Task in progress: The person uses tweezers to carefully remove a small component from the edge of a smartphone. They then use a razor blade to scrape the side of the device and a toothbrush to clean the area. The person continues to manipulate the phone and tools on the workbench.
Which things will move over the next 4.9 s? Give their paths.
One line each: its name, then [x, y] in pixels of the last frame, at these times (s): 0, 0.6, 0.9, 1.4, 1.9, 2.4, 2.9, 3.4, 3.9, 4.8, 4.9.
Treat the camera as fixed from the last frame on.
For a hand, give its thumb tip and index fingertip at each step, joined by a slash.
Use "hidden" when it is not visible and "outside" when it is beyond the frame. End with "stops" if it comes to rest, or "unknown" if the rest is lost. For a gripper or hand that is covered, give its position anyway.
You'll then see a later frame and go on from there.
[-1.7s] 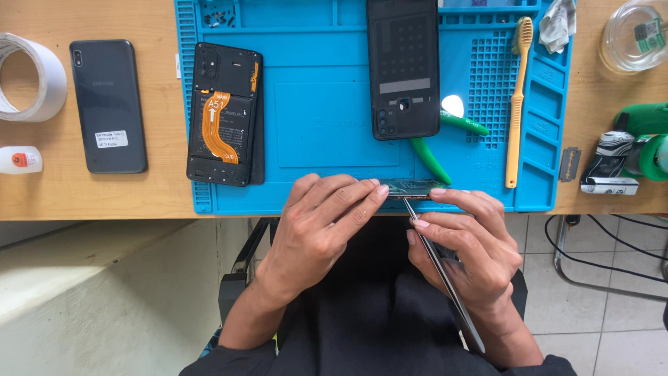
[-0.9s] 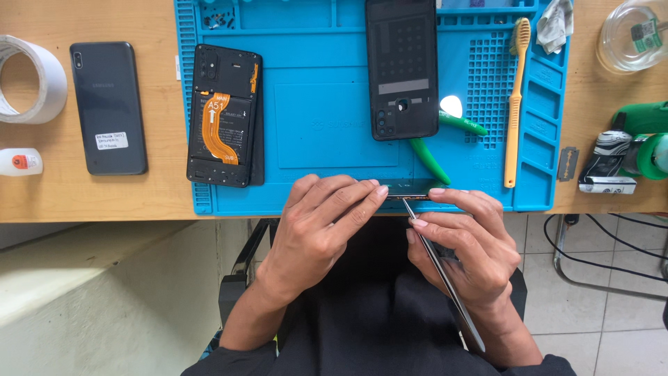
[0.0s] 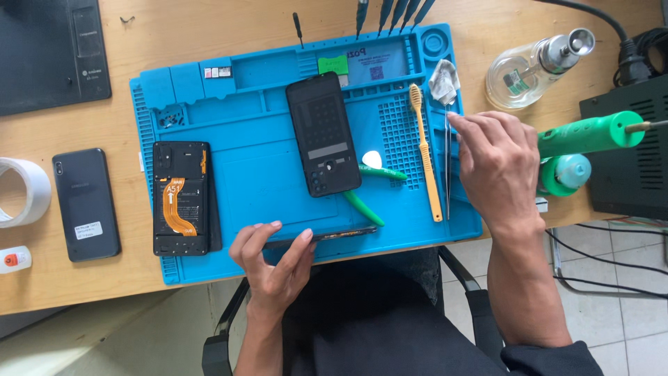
black smartphone without back cover: [319, 237] [290, 256] [315, 240] [415, 228] [462, 225] [389, 215] [376, 208] stops
black phone back cover: [323, 135] [323, 135] [323, 135] [365, 129] [377, 138] [293, 140] stops
left hand: [310, 240]/[309, 233] [280, 262]/[277, 256] [302, 248]/[305, 241] [397, 239]/[408, 233] [445, 232]/[457, 228] [373, 223]/[380, 215] [360, 214]/[365, 209] stops
right hand: [461, 136]/[451, 115] [371, 166]/[380, 157] [387, 154]/[395, 137] [398, 132]/[409, 114] [402, 162]/[401, 155] [445, 144]/[452, 138] [425, 150]/[432, 104] [434, 124]/[425, 115] [331, 22]/[331, 25] [517, 193]/[528, 185] [518, 189]/[532, 182]

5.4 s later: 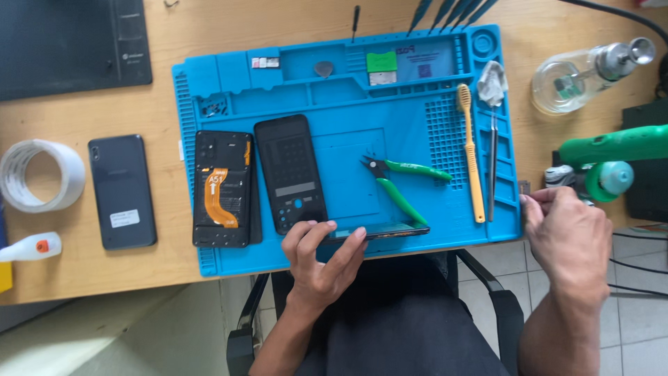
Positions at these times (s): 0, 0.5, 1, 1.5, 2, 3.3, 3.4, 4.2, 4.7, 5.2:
black smartphone without back cover: [376, 232] [374, 237] [393, 233] [365, 249] [370, 239] [374, 244] [373, 244] [371, 246] stops
double-edged razor blade: [524, 191] [544, 203] [486, 213] [399, 228] [390, 259] [387, 253] [386, 253] [384, 256] [384, 260] [397, 254]
left hand: [360, 236]/[363, 232] [352, 247]/[348, 226] [360, 249]/[376, 227] [376, 287]/[367, 196] [411, 323]/[334, 176] [413, 326]/[351, 180] [412, 326]/[352, 181] [410, 330]/[350, 184] [411, 332]/[352, 186] [414, 325]/[355, 186]
right hand: [523, 197]/[535, 202] [555, 203]/[558, 206] [450, 247]/[455, 225] [405, 227]/[404, 213] [390, 246]/[393, 245] [393, 249]/[398, 248] [391, 249]/[396, 248] [389, 251]/[397, 250] [390, 254]/[398, 255] [399, 257]/[404, 253]

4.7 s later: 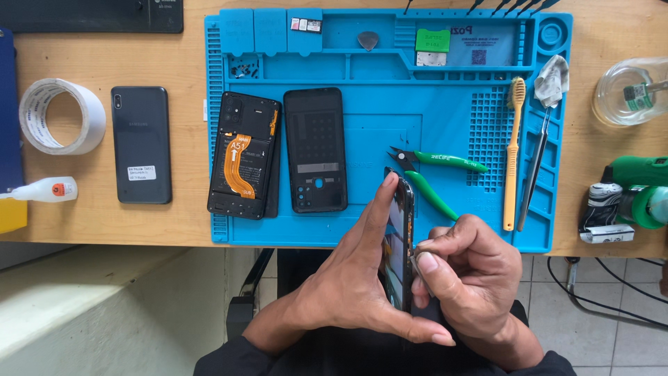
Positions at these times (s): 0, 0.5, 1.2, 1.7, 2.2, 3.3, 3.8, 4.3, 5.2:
double-edged razor blade: [415, 261] [431, 258] [421, 262] [419, 261] [419, 260] [421, 259] [420, 261] [420, 263] [433, 222]
left hand: [433, 341]/[387, 176] [436, 334]/[390, 177] [434, 337]/[389, 181] [435, 335]/[385, 182] [437, 336]/[380, 180] [438, 334]/[362, 182] [438, 333]/[361, 183] [437, 337]/[362, 185] [431, 312]/[356, 175]
right hand: [421, 256]/[428, 257] [429, 260]/[435, 256] [423, 263]/[428, 259] [421, 263]/[426, 260] [419, 263]/[425, 259] [421, 262]/[428, 261] [419, 263]/[428, 262] [420, 266]/[428, 267] [411, 245]/[429, 199]

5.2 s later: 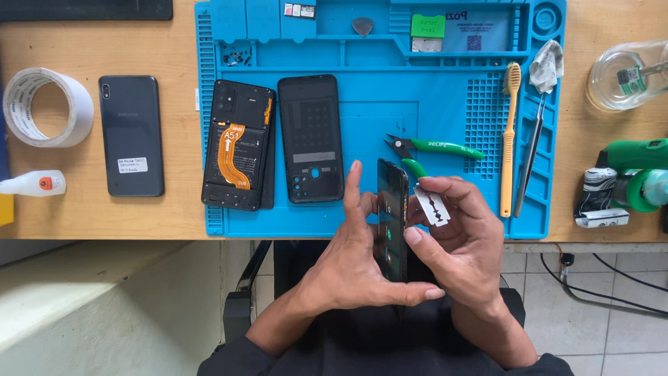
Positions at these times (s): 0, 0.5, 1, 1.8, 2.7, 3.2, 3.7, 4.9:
double-edged razor blade: [432, 206] [424, 199] [420, 194] stops
left hand: [432, 294]/[354, 159] [428, 284]/[352, 156] [428, 276]/[352, 153] stops
right hand: [410, 230]/[428, 184] [406, 225]/[422, 176] [405, 220]/[418, 172] [406, 217]/[414, 172] stops

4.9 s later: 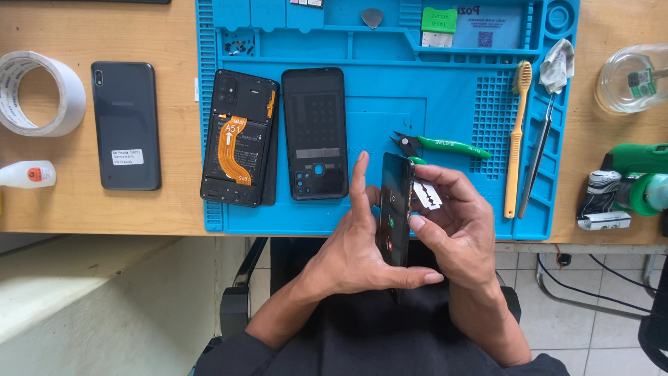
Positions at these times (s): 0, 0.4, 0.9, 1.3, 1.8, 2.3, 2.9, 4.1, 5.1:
double-edged razor blade: [427, 194] [425, 194] [422, 195] [422, 195] [422, 195] [423, 195] [434, 210] [414, 219] [452, 182]
left hand: [433, 279]/[361, 151] [433, 277]/[367, 149] [428, 277]/[389, 155] [428, 278]/[390, 155] [428, 277]/[390, 154] [428, 278]/[391, 155] [426, 277]/[385, 154] [429, 274]/[385, 153] [430, 272]/[376, 150]
right hand: [412, 217]/[420, 171] [411, 219]/[419, 170] [409, 218]/[413, 173] [409, 218]/[412, 173] [408, 219]/[412, 172] [409, 220]/[413, 173] [433, 218]/[449, 183] [415, 220]/[419, 223] [464, 179]/[459, 172]

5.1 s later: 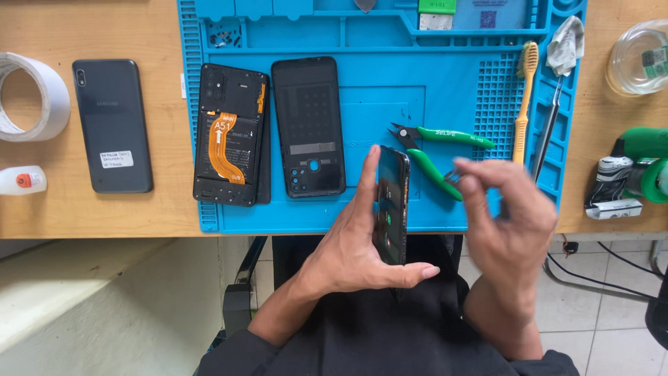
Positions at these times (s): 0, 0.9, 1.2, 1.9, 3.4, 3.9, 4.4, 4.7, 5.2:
black smartphone without back cover: [392, 219] [391, 214] [390, 218] [392, 218] [387, 217] [387, 216] [384, 215] [383, 216] [368, 214]
double-edged razor blade: [453, 176] [499, 175] stops
yellow toothbrush: [521, 125] [470, 217] [458, 220] [469, 211] [464, 212] [457, 214] [462, 211] [431, 232] [429, 260]
left hand: [431, 274]/[372, 145] [431, 261]/[373, 150] [417, 254]/[383, 153] [417, 252]/[384, 153] [415, 255]/[375, 149] [415, 255]/[375, 150] [411, 251]/[374, 148] [412, 252]/[372, 148] [397, 240]/[364, 149]
right hand: [465, 174]/[461, 166] [473, 222]/[477, 212] [452, 224]/[458, 215] [464, 216]/[472, 206] [460, 216]/[465, 208] [454, 220]/[462, 210] [460, 222]/[467, 211] [428, 246]/[430, 226] [433, 273]/[425, 254]

